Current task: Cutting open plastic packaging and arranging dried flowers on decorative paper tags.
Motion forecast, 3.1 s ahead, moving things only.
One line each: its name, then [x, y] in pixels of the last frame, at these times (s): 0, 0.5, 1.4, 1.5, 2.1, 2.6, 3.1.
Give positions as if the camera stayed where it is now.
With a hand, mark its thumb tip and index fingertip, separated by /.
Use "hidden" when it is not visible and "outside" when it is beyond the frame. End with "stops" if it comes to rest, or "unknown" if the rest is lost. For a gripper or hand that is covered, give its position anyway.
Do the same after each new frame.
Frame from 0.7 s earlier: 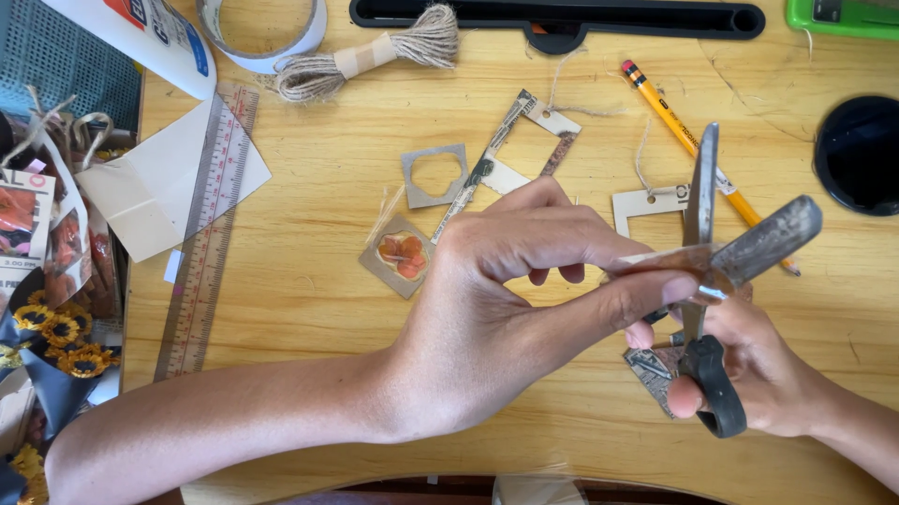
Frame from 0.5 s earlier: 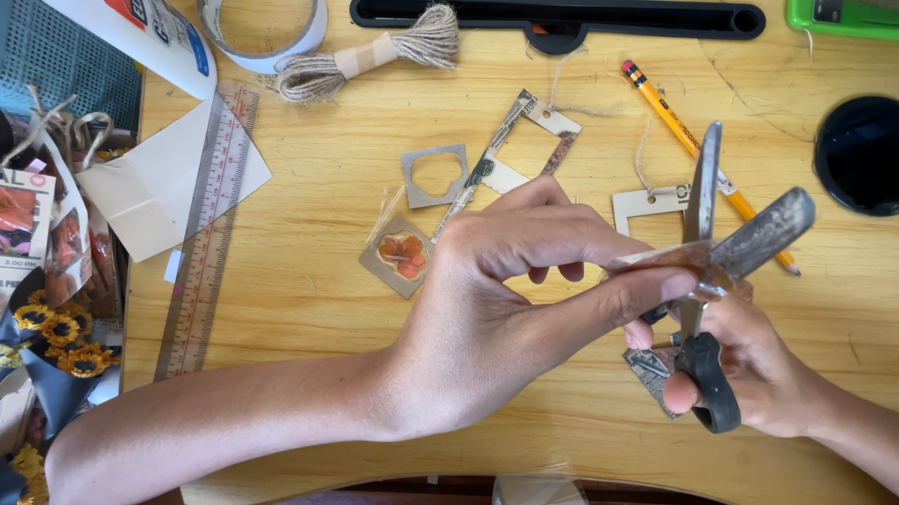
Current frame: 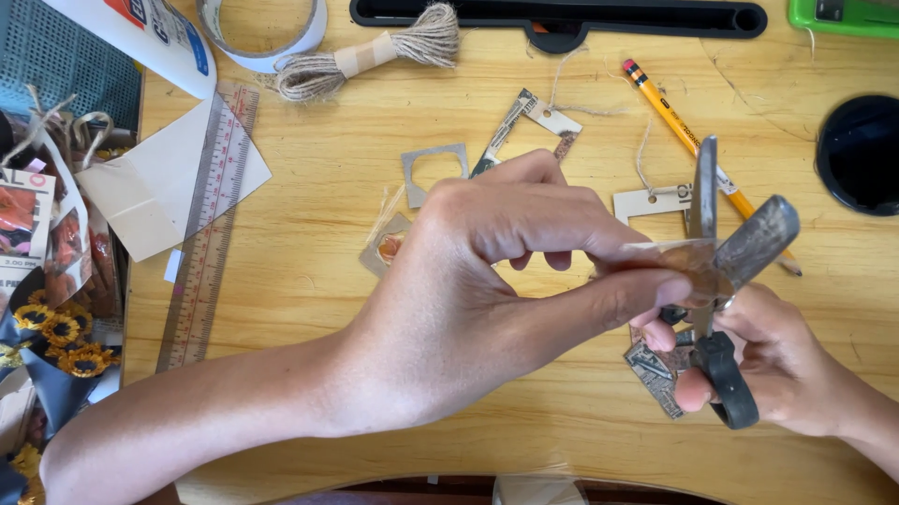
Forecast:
black-handled scissors: [705, 292] [704, 285] [707, 288] [710, 288] [709, 275] [702, 274] [698, 269]
dried orange flower in clear plastic: [677, 258] [671, 246] [691, 234] [693, 235] [687, 226] [686, 211] [683, 208]
left hand: [691, 285]/[677, 324] [668, 282]/[641, 292] [666, 268]/[660, 264] [670, 270]/[659, 272] [665, 264]/[651, 256] [659, 248]/[645, 236] [657, 244]/[640, 238]
right hand: [676, 391]/[647, 307] [680, 387]/[652, 319] [674, 400]/[651, 323] [679, 399]/[652, 343] [681, 382]/[656, 329] [672, 385]/[649, 311] [669, 380]/[646, 313]

